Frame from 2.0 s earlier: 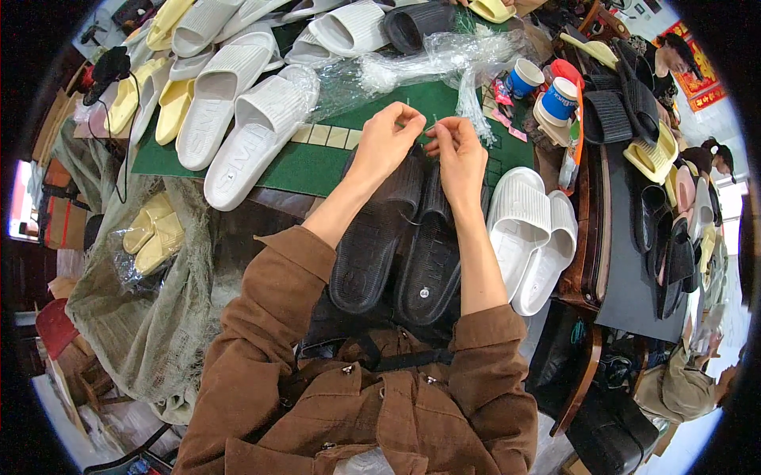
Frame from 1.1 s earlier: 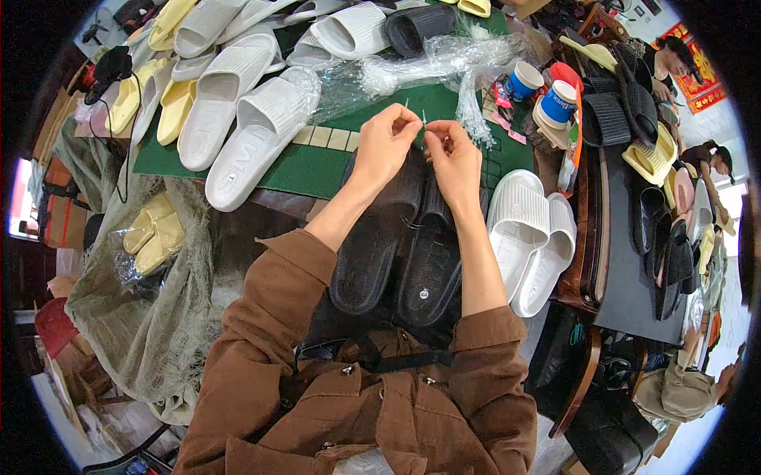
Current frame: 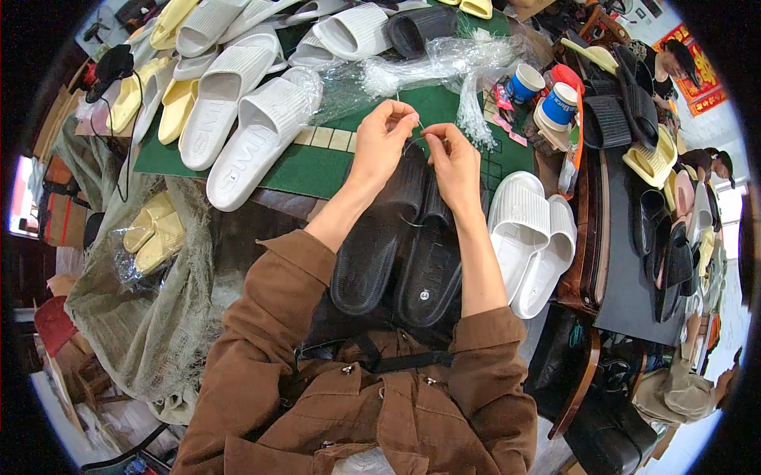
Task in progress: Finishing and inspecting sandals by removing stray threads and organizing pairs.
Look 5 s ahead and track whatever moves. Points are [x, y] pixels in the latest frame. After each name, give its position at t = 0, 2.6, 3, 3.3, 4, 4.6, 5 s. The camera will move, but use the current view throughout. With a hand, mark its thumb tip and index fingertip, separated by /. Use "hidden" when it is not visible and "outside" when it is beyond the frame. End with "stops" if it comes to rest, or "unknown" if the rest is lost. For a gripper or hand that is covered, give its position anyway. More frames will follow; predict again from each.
left hand: [415, 117]/[414, 117] [414, 131]/[411, 132] [413, 132]/[410, 132] [413, 129]/[410, 130] [418, 129]/[415, 133] [403, 118]/[399, 127] [405, 115]/[401, 123]

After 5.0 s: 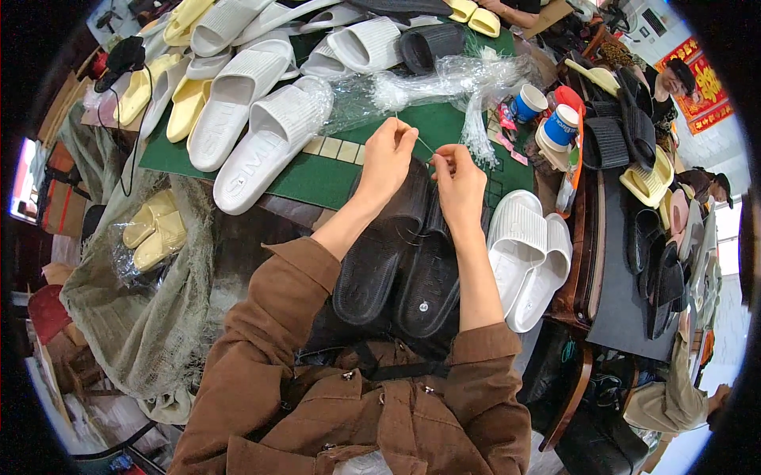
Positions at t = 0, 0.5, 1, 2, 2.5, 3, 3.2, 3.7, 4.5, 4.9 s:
thin clear plastic tag fastener: [424, 144] [431, 151] [430, 152] [424, 151] [426, 150] [425, 157] [427, 155] [420, 142] [422, 150] [455, 147]
left hand: [412, 130]/[408, 138] [426, 141]/[419, 147] [426, 145]/[420, 149] [416, 141]/[412, 144] [422, 145]/[417, 147] [420, 146]/[416, 149] [422, 149]/[417, 151] [407, 131]/[405, 138] [409, 125]/[412, 129] [438, 156]/[431, 155]
right hand: [437, 158]/[437, 156] [435, 157]/[437, 154] [434, 158]/[436, 155] [430, 156]/[433, 152] [431, 156]/[435, 145] [429, 157]/[435, 160] [433, 158]/[438, 160] [437, 162]/[443, 163] [434, 161]/[434, 153] [461, 149]/[456, 147]

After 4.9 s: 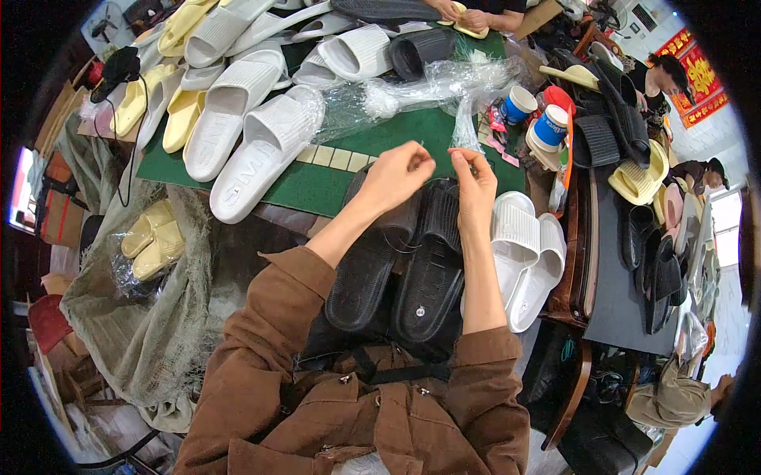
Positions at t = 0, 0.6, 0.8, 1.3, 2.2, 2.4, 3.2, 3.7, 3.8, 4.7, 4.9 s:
thin clear plastic tag fastener: [447, 152] [428, 155] [427, 157] [413, 166] [427, 165] [430, 161] [430, 148] [437, 151] [435, 151] [425, 155] [429, 154]
left hand: [430, 161]/[424, 160] [422, 157]/[419, 159] [424, 162]/[420, 162] [407, 151]/[403, 153] [401, 144]/[413, 140] [408, 140]/[424, 125] [422, 150]/[422, 148] [423, 157]/[423, 157] [424, 158]/[425, 158] [416, 154]/[414, 152] [415, 155]/[413, 152]
right hand: [453, 154]/[447, 152] [438, 162]/[437, 158] [433, 165]/[436, 164] [416, 195]/[418, 192] [459, 148]/[451, 137] [465, 132]/[454, 124] [437, 144]/[431, 141] [452, 142]/[447, 141] [449, 141]/[445, 141] [435, 146]/[434, 145] [437, 145]/[435, 144]

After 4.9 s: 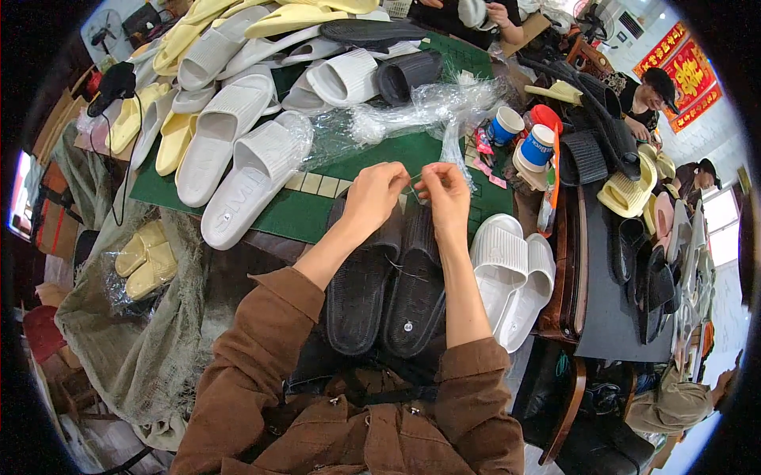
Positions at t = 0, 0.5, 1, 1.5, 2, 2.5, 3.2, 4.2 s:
left hand: [401, 180]/[399, 178] [443, 215]/[451, 194] [578, 416]/[636, 391] unknown

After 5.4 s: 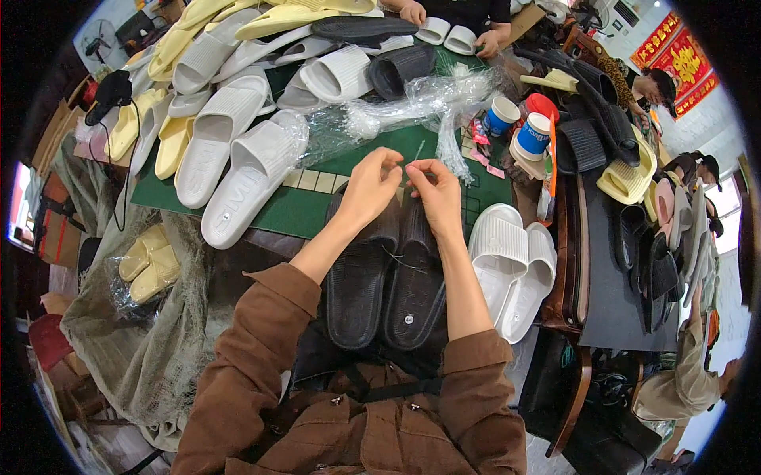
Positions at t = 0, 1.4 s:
left hand: [399, 171]/[398, 166] [385, 152]/[385, 150]

